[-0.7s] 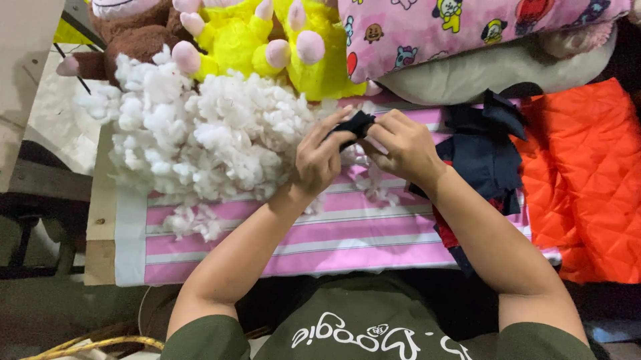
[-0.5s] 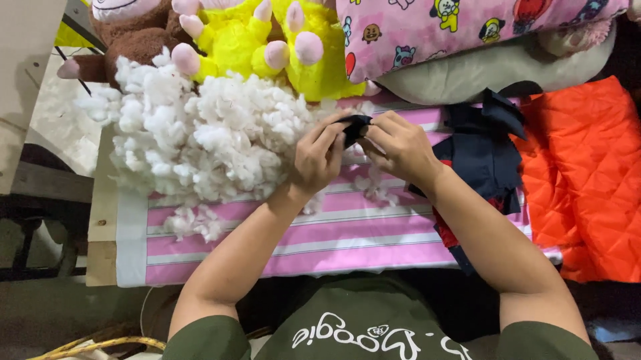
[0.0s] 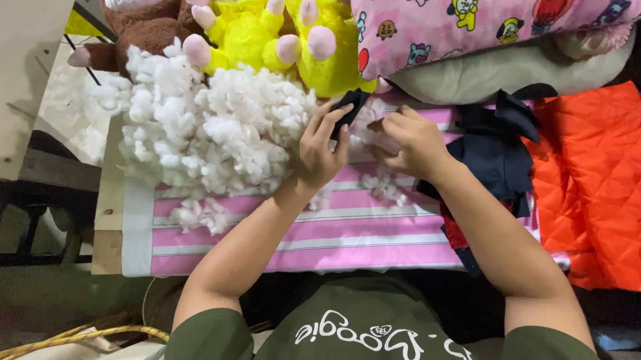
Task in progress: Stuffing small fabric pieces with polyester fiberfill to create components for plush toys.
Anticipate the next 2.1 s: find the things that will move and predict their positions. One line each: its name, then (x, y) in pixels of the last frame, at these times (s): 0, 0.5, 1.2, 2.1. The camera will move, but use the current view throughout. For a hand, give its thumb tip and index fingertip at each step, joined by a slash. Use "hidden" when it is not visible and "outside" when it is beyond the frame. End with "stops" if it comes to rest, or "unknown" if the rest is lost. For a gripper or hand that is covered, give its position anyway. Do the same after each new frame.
small navy fabric piece: (348, 109) (350, 110) (359, 123) (357, 127)
left hand: (343, 122)/(352, 106) (346, 124)/(353, 108) (369, 137)/(370, 119) (352, 132)/(365, 110)
right hand: (377, 146)/(380, 128) (382, 122)/(379, 118) (372, 133)/(372, 132) (369, 127)/(367, 135)

